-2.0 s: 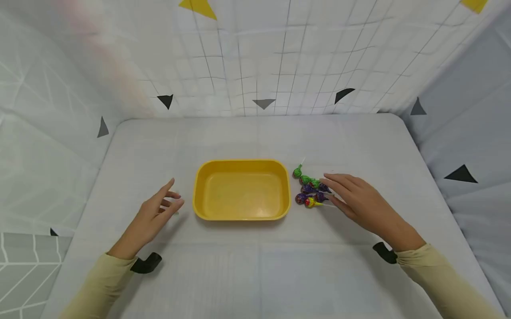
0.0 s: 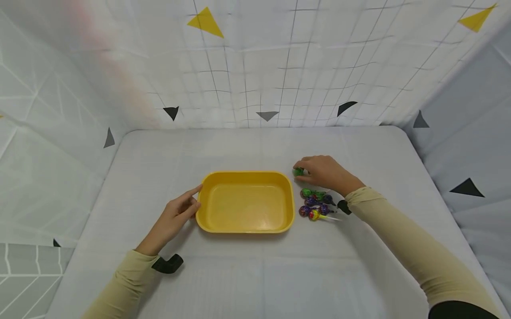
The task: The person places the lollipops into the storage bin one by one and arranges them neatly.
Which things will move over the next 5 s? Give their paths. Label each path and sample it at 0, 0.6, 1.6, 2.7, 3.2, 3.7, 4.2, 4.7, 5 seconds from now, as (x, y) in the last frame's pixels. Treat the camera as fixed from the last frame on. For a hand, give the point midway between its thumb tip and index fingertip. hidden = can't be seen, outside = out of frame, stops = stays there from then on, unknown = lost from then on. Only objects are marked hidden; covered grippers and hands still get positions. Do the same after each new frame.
green lollipop: (299, 172) (304, 170) (307, 170) (293, 167) (285, 169) (274, 171) (264, 172) (255, 176) (250, 179)
right hand: (301, 175) (307, 171) (310, 170) (298, 168) (289, 169) (278, 172) (267, 174) (258, 177) (254, 181)

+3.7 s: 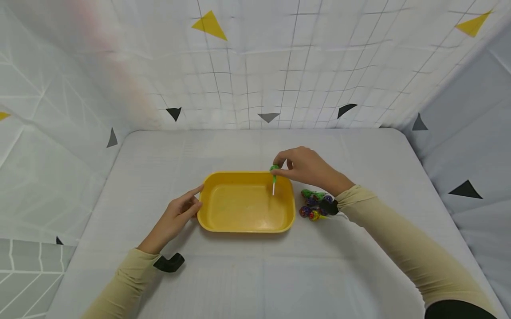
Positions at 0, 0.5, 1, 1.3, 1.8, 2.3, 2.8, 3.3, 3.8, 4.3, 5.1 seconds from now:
green lollipop: (275, 171) (265, 172) (256, 176) (251, 178) (241, 182) (231, 186) (223, 190) (215, 192) stops
right hand: (279, 172) (268, 174) (259, 177) (255, 181) (246, 184) (236, 188) (228, 191) (220, 194) (218, 195) stops

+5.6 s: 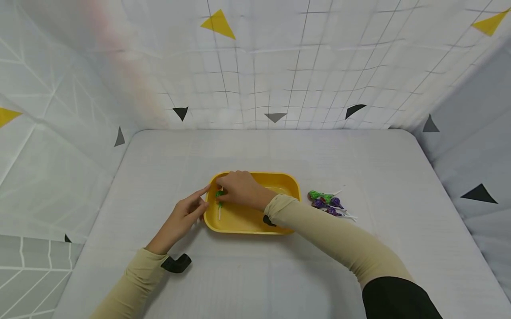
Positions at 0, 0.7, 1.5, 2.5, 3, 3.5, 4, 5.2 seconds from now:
right hand: (223, 197) (226, 190) (238, 190) (257, 185) (270, 186) (287, 185) (304, 185) (316, 190)

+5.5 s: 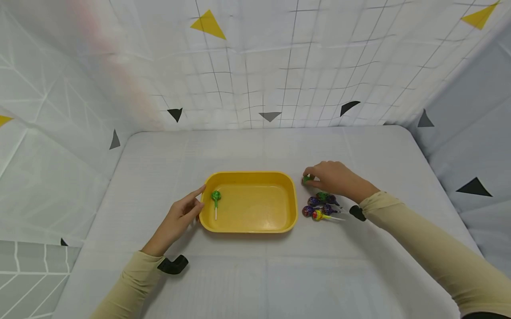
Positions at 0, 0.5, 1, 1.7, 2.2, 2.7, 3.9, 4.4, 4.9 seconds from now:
green lollipop: (307, 179) (305, 176) (305, 173) (306, 170) (306, 168) (306, 167) (295, 165) (284, 166) (272, 170)
right hand: (312, 184) (309, 177) (308, 176) (309, 173) (309, 171) (309, 171) (300, 170) (288, 172) (276, 176)

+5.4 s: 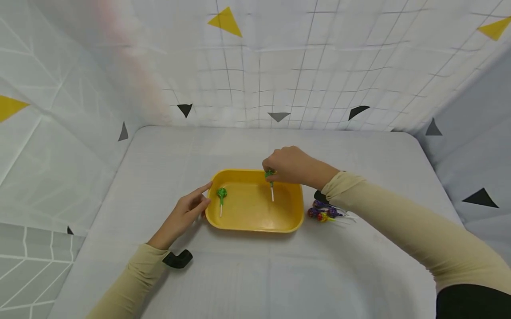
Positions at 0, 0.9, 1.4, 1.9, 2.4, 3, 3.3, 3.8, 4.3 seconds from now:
green lollipop: (270, 175) (244, 183) (234, 188) (230, 190) (229, 190) (230, 189) (231, 190) stops
right hand: (274, 180) (250, 187) (239, 191) (235, 194) (233, 194) (234, 193) (236, 194) (235, 194) (238, 189)

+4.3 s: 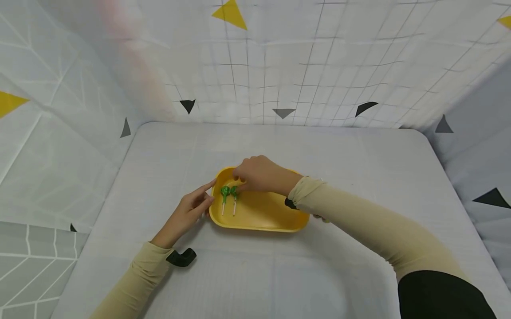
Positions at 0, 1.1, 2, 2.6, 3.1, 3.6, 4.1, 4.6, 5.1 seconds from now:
green lollipop: hidden (331, 196) (331, 194) (329, 187) (327, 182) (327, 177) (327, 174) (322, 167) (312, 163)
right hand: (242, 187) (311, 176) (333, 196) (329, 177) (332, 180) (330, 177) (331, 173) (326, 166) (316, 161)

